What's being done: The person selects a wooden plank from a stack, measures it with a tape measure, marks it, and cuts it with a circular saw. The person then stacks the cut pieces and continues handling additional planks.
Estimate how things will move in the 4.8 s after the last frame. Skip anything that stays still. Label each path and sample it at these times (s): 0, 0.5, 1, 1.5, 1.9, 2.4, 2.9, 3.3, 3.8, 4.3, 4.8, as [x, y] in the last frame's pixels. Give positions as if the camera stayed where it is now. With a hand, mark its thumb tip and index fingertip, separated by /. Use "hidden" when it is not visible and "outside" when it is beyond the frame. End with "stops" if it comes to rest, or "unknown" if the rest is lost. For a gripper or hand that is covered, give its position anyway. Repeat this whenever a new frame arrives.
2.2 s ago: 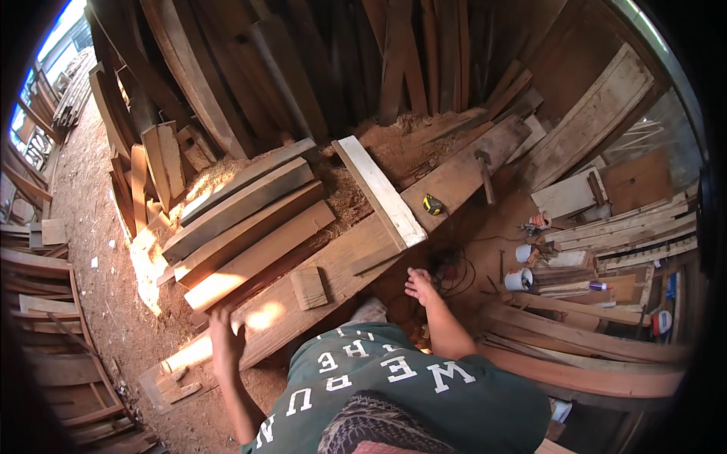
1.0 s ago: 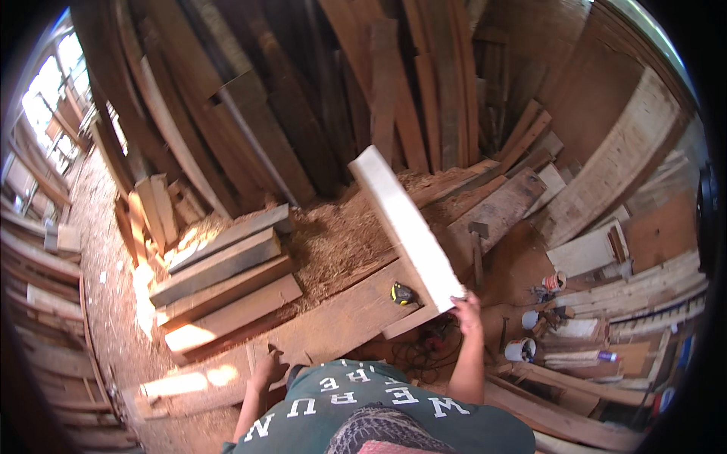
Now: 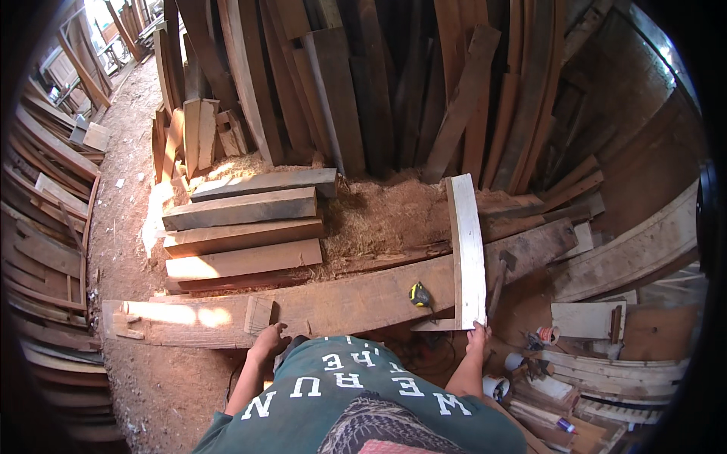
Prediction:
white board with wooden fence (saw guide): [467, 252] [479, 255] [470, 243] [471, 237] [484, 231] [484, 231] [492, 233] [514, 223] [502, 206] stops
hammer with wooden handle: [500, 280] [500, 280] [500, 280] [500, 280] [503, 257] [510, 268] [515, 271] hidden hidden hidden hidden
short brown plank with ragged edge: [460, 104] [460, 104] [460, 104] [460, 104] [460, 104] [460, 104] [460, 104] [460, 104] [460, 104] [466, 90] [464, 93]
left hand: [290, 339]/[284, 327] [286, 326]/[282, 317] [312, 307]/[307, 293] [353, 301]/[347, 289] [336, 283]/[333, 271] [338, 291]/[335, 278] [351, 300]/[347, 287] [343, 304]/[336, 293] [325, 320]/[316, 312] [315, 313]/[304, 309] [330, 228]/[325, 222]
right hand: [476, 322]/[485, 322] [485, 319]/[497, 317] [451, 286]/[470, 273] [472, 269]/[484, 260] [493, 261]/[502, 258] [509, 278]/[514, 275] [491, 283]/[495, 281] [519, 257]/[528, 252] [449, 163]/[460, 154] [473, 80]/[481, 84] [464, 90]/[473, 90]

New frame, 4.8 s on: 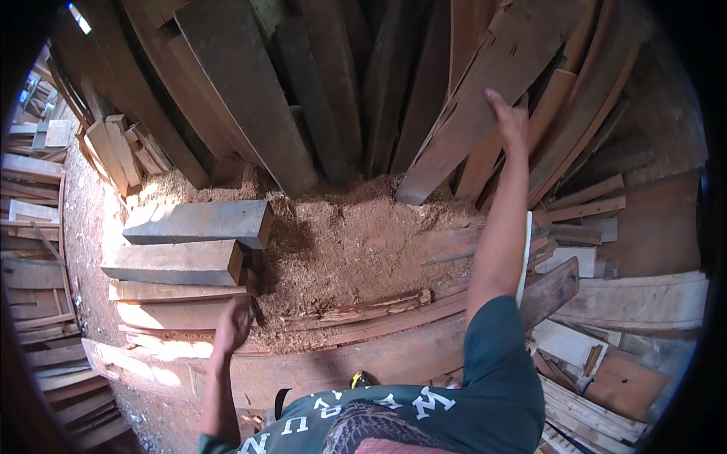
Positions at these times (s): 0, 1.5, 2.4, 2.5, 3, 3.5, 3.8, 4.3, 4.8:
long grey-brown plank: [425, 96] [425, 96] [425, 96] [425, 96] [425, 96] [425, 96] [415, 83] [417, 87] [420, 86]
short brown plank with ragged edge: [483, 96] [289, 74] stops
long orange-brown plank: [466, 34] [469, 36] [501, 68] [505, 62] [475, 52] stops
long reddish-orange plank: [480, 162] [515, 40] [561, 56] [564, 57] [530, 51] stops
rough-edged brown plank: hidden hidden [465, 63] [465, 63] [450, 61] [441, 70] [387, 103] stops
left hand: [252, 313]/[248, 300] [251, 38]/outside [246, 63]/[240, 16] [252, 63]/[247, 15] [248, 66]/[245, 18] [251, 66]/[240, 18] unknown
right hand: [485, 94]/[500, 90] [455, 76]/[493, 59] [499, 54]/[501, 40] [499, 48]/[499, 28] [452, 45]/[457, 42] [478, 55]/[471, 42] [418, 54]/[416, 51] [427, 72]/[425, 64] [422, 79]/[423, 72]

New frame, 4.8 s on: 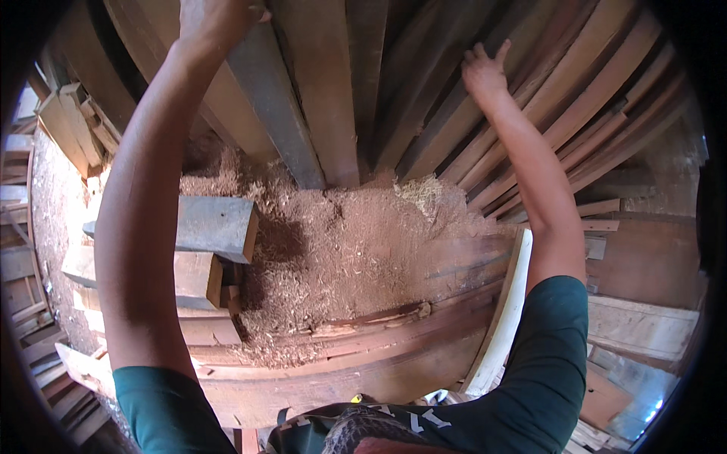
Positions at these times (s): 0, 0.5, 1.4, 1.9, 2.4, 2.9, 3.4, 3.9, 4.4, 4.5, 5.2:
long grey-brown plank: [477, 85] [491, 75] [477, 91] [453, 41] [175, 265] [177, 426] [172, 434] [150, 413] [158, 401] [160, 402] [137, 416]
left hand: [258, 12]/outside outside [495, 21]/outside [426, 62]/[399, 10] [259, 273]/[247, 249] [159, 439]/[152, 416] [168, 428]/[166, 416] [147, 423]/[148, 405] [254, 436]/[253, 433] [276, 442]/[279, 442] [250, 453]/[248, 449]
right hand: [472, 74]/[472, 65] [463, 95]/[460, 77] [510, 85]/[516, 82] [515, 168]/[520, 157] [356, 224]/[356, 188] [270, 393]/[242, 389] [245, 442]/[227, 435] [193, 424]/[182, 397] [214, 411]/[186, 394] [215, 411]/[189, 395] [182, 430]/[169, 422]

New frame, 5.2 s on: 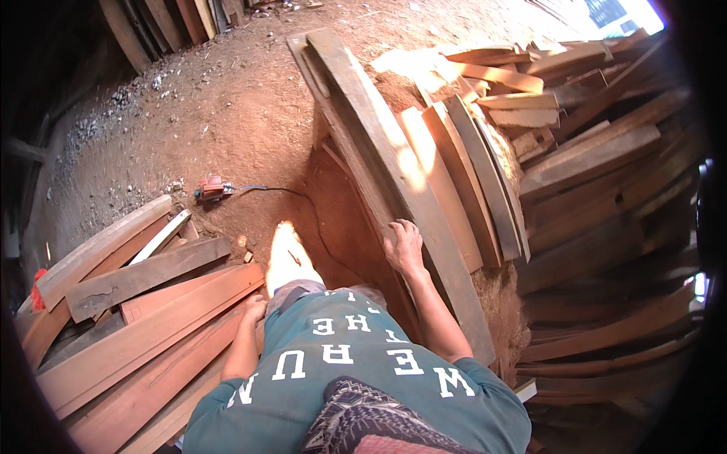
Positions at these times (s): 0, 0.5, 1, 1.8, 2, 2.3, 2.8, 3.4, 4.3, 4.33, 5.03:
yellow and black tape measure: [458, 365] [458, 365] [458, 365] [458, 365] [458, 365] [458, 365] [458, 365] [458, 365] [458, 365] [458, 365] [448, 377]
long grey-brown plank: [409, 187] [402, 154] [378, 127] [370, 148] [364, 151] [354, 160] [379, 191] [404, 197] [394, 238] [394, 236] [396, 227]
left hand: [266, 303]/[261, 296] [228, 240]/[224, 236] [243, 142]/[237, 142] [315, 49]/[316, 49] [314, 52]/[316, 51] [309, 58]/[311, 54] [312, 47]/[318, 38] [388, 164]/[400, 160] [411, 221]/[426, 214] [412, 220]/[427, 214] [387, 205]/[398, 182]
right hand: [388, 240]/[393, 224] [348, 178]/[353, 165] [343, 96]/[350, 90] [339, 100]/[349, 97] [337, 100]/[346, 98] [334, 102]/[341, 101] [303, 123]/[312, 127] [248, 282]/[247, 286] [391, 337]/[394, 343] [398, 342]/[402, 348] [445, 371]/[451, 380]

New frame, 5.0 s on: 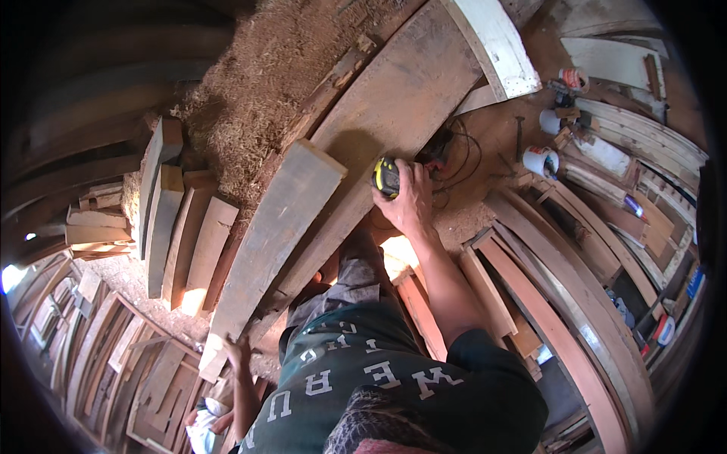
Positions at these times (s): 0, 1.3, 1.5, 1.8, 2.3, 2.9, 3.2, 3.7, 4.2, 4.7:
yellow and black tape measure: [387, 177] [315, 263] [303, 282] [301, 300] [266, 312] [250, 332] [249, 309] [240, 332] [238, 332] [233, 345]
left hand: [247, 335]/[228, 330] [300, 265]/[320, 248] [312, 282]/[309, 266] [313, 300]/[301, 292] [274, 304]/[267, 302] [247, 330]/[246, 333] [241, 319]/[240, 323] [241, 326]/[239, 329] [240, 327]/[239, 332] [235, 338]/[233, 343]
right hand: [376, 190]/[394, 162] [317, 282]/[316, 239] [305, 292]/[299, 267] [311, 293]/[301, 278] [280, 261]/[267, 240] [363, 114]/[363, 96] [377, 101]/[379, 89] [136, 365]/[110, 337] unknown

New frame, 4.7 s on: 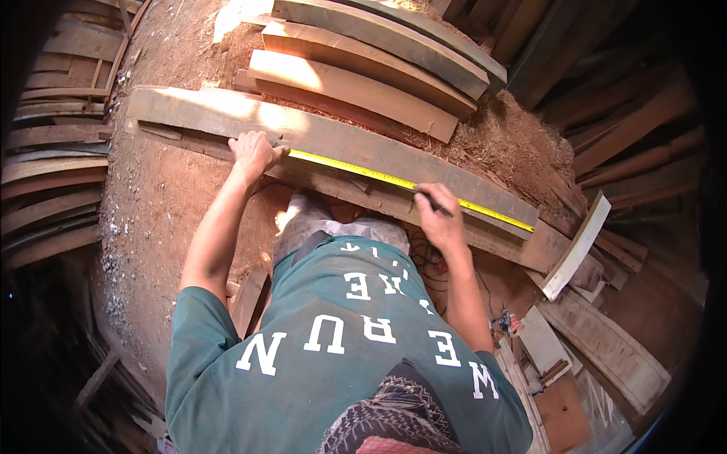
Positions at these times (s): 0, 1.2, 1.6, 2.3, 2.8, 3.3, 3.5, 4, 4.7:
yellow and black tape measure: [273, 149] [259, 143] [259, 144] [249, 174] [245, 167] [316, 173] [350, 172] [390, 177] [376, 177]
dark marking pen: [434, 202] [337, 173] [326, 167] [335, 148] hidden hidden hidden [423, 163] hidden
left hand: [286, 150]/[262, 145] [267, 145]/[247, 128] [267, 145]/[247, 128] [273, 179]/[272, 181] [236, 149]/[259, 151] [187, 113]/[193, 120] [193, 115]/[197, 123] [199, 111]/[200, 118] [189, 112]/[188, 116]
right hand: [421, 196]/[420, 189] [332, 171]/[337, 165] [321, 165]/[325, 159] [327, 146]/[328, 137] [233, 177]/[244, 157] [300, 185]/[301, 158] [339, 182]/[340, 155] [383, 191]/[389, 165] [369, 191]/[370, 163]

